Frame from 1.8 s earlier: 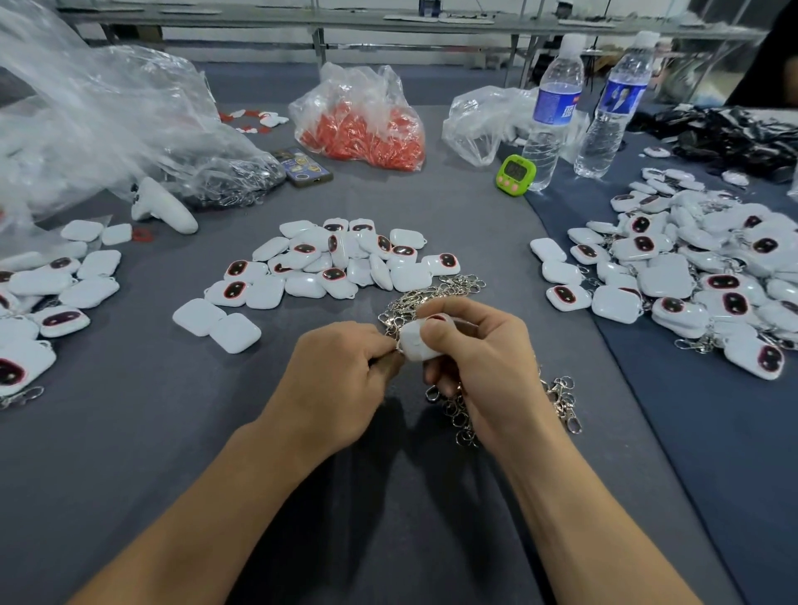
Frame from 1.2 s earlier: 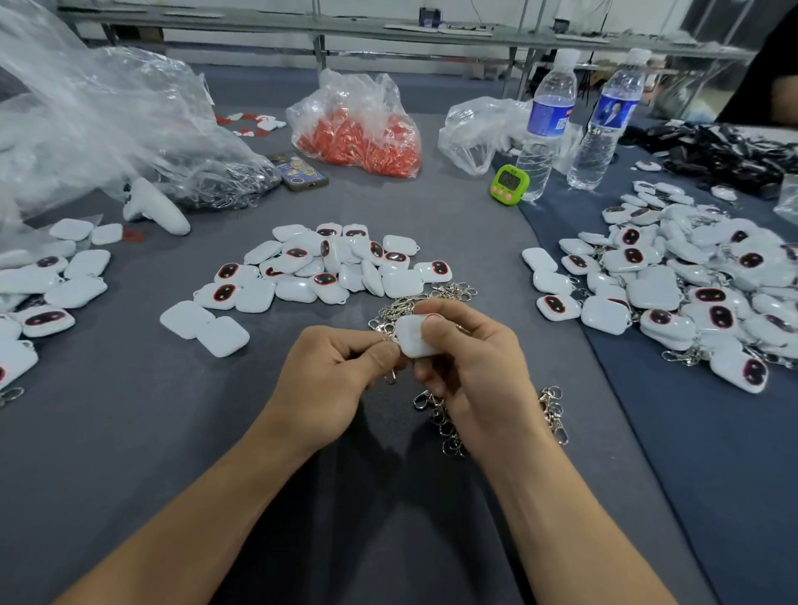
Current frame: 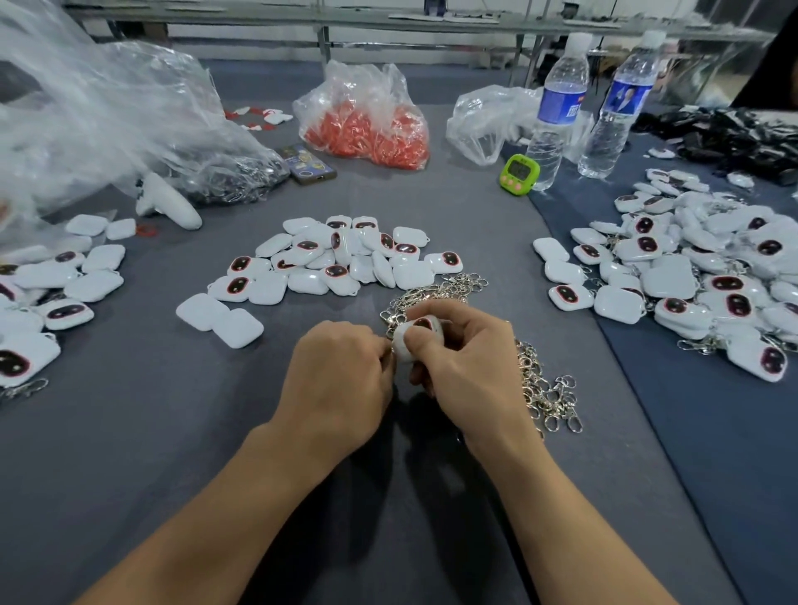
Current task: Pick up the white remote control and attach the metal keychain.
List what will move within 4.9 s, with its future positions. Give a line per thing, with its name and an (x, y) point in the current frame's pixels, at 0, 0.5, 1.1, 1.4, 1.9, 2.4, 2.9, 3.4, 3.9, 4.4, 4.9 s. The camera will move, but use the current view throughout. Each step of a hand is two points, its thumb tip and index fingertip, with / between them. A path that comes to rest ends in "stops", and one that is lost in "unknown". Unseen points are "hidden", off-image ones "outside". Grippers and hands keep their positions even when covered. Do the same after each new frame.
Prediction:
white remote control: (418, 338) (427, 328) (433, 327) (438, 315) (419, 319) hidden hidden hidden hidden hidden hidden
metal keychain clasp: (393, 352) (394, 338) (379, 330) (400, 328) (396, 360) hidden hidden hidden hidden hidden hidden
white remote control: (238, 327) (238, 327) (238, 327) (238, 327) (238, 327) (238, 327) (240, 315) (342, 329) (353, 334) (399, 334) (422, 326)
metal keychain clasp: hidden hidden hidden hidden hidden hidden hidden hidden (402, 365) (366, 374) (373, 371)
left hand: (392, 351)/(374, 375) (392, 327)/(401, 336) (390, 336)/(392, 323) (396, 330)/(399, 335) (415, 330)/(416, 303) (371, 314)/(382, 296) (308, 318)/(272, 283) (352, 340)/(368, 282) (335, 305)/(351, 287) (378, 319)/(394, 305) (368, 365)/(378, 361)
right hand: (410, 333)/(404, 320) (425, 324)/(419, 312) (430, 335)/(428, 313) (441, 310)/(447, 294) (412, 341)/(410, 306) (527, 288)/(522, 283) (411, 346)/(433, 290) (441, 325)/(430, 329) (402, 340)/(389, 329) (393, 344)/(389, 319) (414, 333)/(407, 309)

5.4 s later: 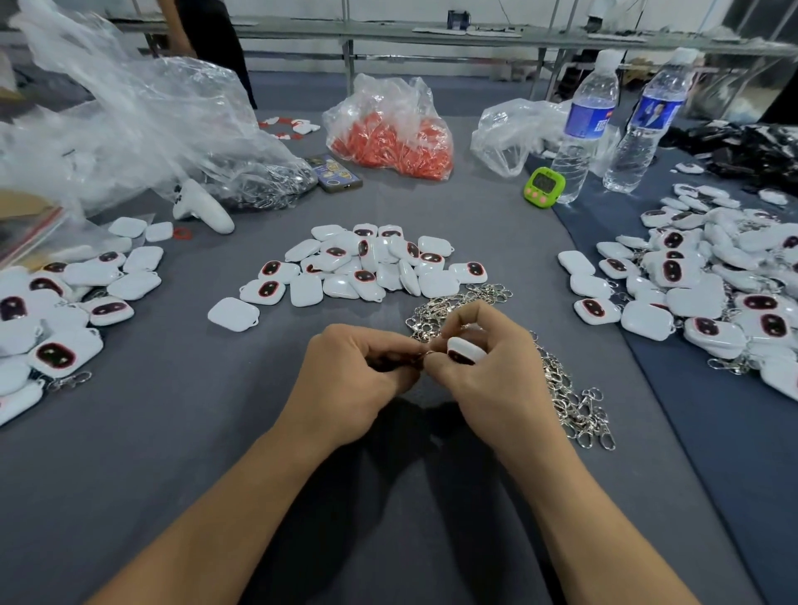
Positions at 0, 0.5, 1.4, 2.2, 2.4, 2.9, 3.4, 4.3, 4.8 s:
white remote control: (466, 352) (498, 336) (474, 345) (483, 344) (483, 344) (479, 346) (488, 343) (450, 367) (447, 367)
left hand: (416, 372)/(430, 347) (420, 363)/(431, 340) (415, 338)/(424, 331) (420, 354)/(430, 346) (424, 361)/(432, 353) (422, 363)/(429, 362) (421, 380)/(421, 377) (424, 382)/(412, 389) (418, 385)/(400, 395)
right hand: (427, 360)/(441, 344) (454, 347)/(448, 325) (428, 347)/(424, 348) (433, 351)/(430, 349) (431, 353)/(428, 353) (428, 352)/(425, 350) (472, 330)/(451, 329) (433, 359)/(427, 359) (430, 360)/(433, 360)

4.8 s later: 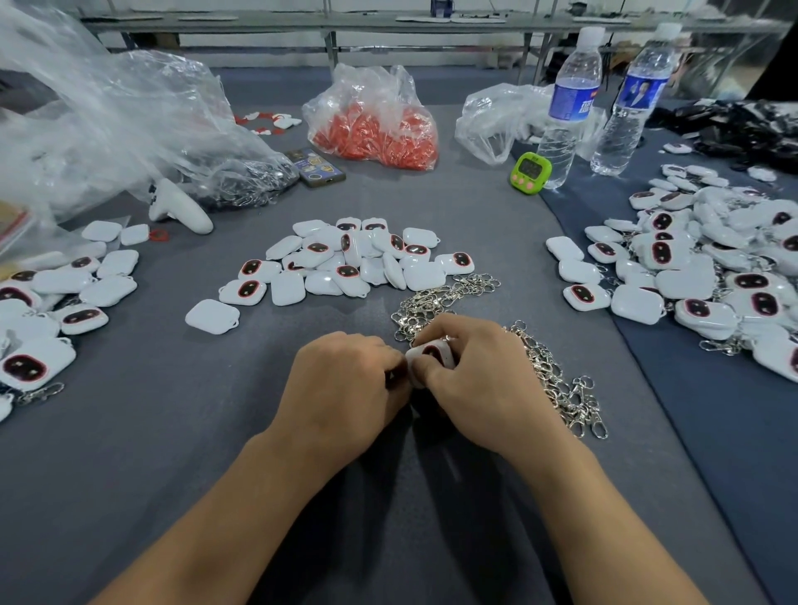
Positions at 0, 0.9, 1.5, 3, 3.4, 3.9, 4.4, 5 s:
white remote control: (429, 362) (442, 346) (442, 346) (445, 336) (436, 346) (446, 336) (447, 331) (607, 249)
left hand: (405, 380)/(386, 392) (419, 348)/(415, 336) (419, 355)/(419, 345) (415, 339)/(423, 353) (408, 358)/(393, 386) (415, 341)/(415, 366) (419, 334)/(408, 372) (406, 346)/(401, 317)
right hand: (416, 354)/(418, 355) (436, 340)/(422, 338) (432, 338)/(421, 338) (438, 327)/(426, 323) (430, 341)/(421, 337) (439, 326)/(427, 323) (442, 322)/(427, 318) (559, 268)/(560, 262)

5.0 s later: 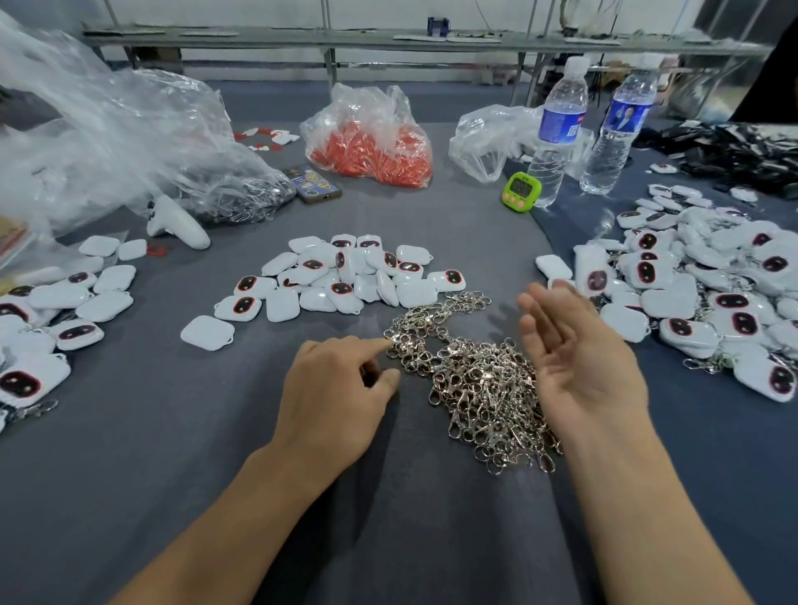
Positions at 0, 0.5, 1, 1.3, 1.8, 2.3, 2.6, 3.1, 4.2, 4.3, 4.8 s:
white remote control: (418, 293) (418, 293) (418, 293) (401, 287) (430, 335) (374, 363) (421, 343) (425, 349) (430, 350) (427, 352) (416, 350)
metal keychain clasp: hidden hidden hidden hidden (382, 367) (336, 336) (358, 355) (365, 352) (391, 351) (389, 355) (368, 359)
left hand: (397, 364)/(393, 335) (403, 372)/(410, 310) (421, 371)/(409, 317) (403, 365)/(417, 351) (377, 357)/(388, 316) (332, 323)/(317, 299) (355, 340)/(362, 324) (363, 341)/(373, 317) (384, 354)/(393, 349) (384, 357)/(393, 350) (360, 355)/(370, 346)
right hand: (544, 290)/(546, 283) (411, 362)/(405, 323) (416, 330)/(416, 310) (408, 309)/(400, 295) (411, 337)/(427, 318) (354, 377)/(336, 349) (404, 340)/(383, 327) (384, 350)/(380, 341) (397, 345)/(390, 349) (397, 346)/(388, 346) (391, 347)/(378, 329)

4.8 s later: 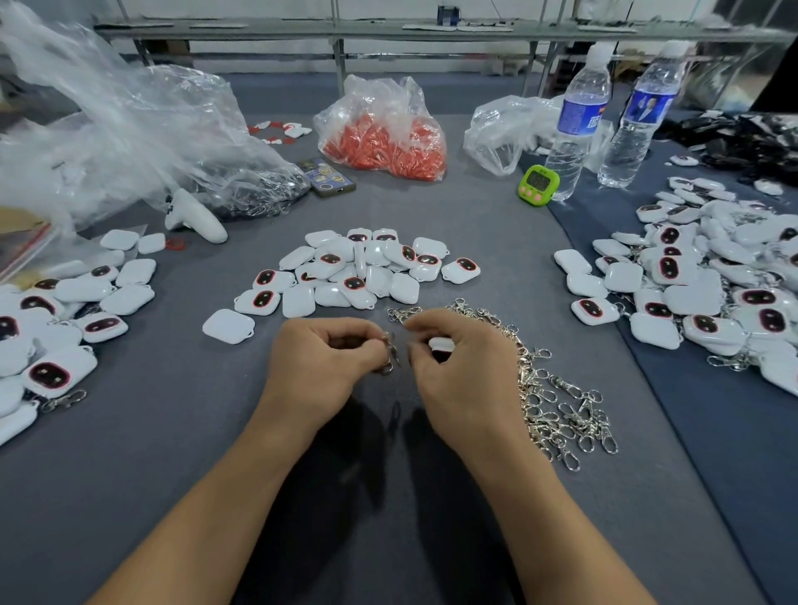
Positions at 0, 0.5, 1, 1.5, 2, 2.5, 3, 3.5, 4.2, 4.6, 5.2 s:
white remote control: (441, 346) (436, 349) (431, 353) (439, 354) (442, 361) (433, 359) (458, 338) (419, 339) (413, 349) (439, 339) (432, 341)
metal keychain clasp: (390, 354) (361, 327) (388, 348) (394, 367) (394, 372) (391, 370) (378, 350) (400, 370) (400, 386) (406, 378) (392, 343)
left hand: (382, 350)/(392, 341) (359, 333)/(364, 319) (380, 349)/(395, 335) (388, 360)/(402, 348) (386, 369)/(400, 355) (382, 368)/(394, 356) (376, 353)/(383, 346) (399, 362)/(402, 356) (399, 372)/(401, 362) (408, 376)/(404, 369) (387, 340)/(393, 334)
right hand: (412, 342)/(400, 324) (460, 388)/(428, 351) (394, 351)/(387, 348) (403, 355)/(392, 355) (401, 357)/(397, 364) (401, 356)/(390, 358) (448, 367)/(422, 319) (418, 343)/(426, 314) (405, 352)/(402, 336) (423, 341)/(445, 338) (392, 350)/(393, 342)

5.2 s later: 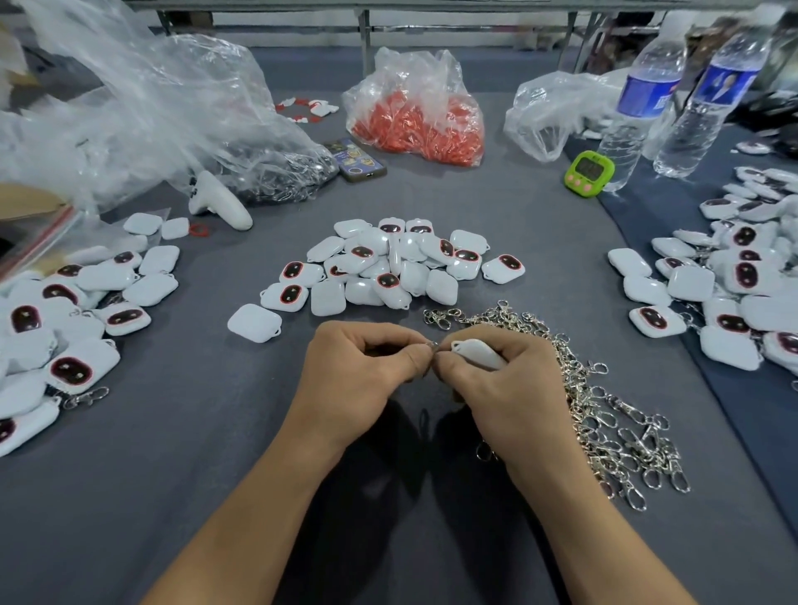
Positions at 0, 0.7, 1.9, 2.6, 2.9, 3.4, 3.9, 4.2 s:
white remote control: (480, 354) (483, 359) (475, 360) (455, 354) (450, 359) (451, 368) (473, 355) (475, 354)
metal keychain clasp: (434, 353) (437, 371) (429, 383) (422, 369) (426, 367) (435, 363) (444, 358) (450, 366)
left hand: (428, 350)/(435, 343) (431, 367)/(436, 362) (417, 388)/(431, 379) (420, 377)/(419, 372) (433, 377)/(431, 368) (437, 378)/(423, 378) (438, 355)/(448, 341) (454, 356)/(454, 353)
right hand: (433, 360)/(436, 353) (446, 364)/(439, 356) (429, 376)/(428, 374) (450, 364)/(441, 342) (437, 355)/(442, 341) (444, 367)/(444, 362) (471, 359)/(461, 344) (469, 356)/(458, 344)

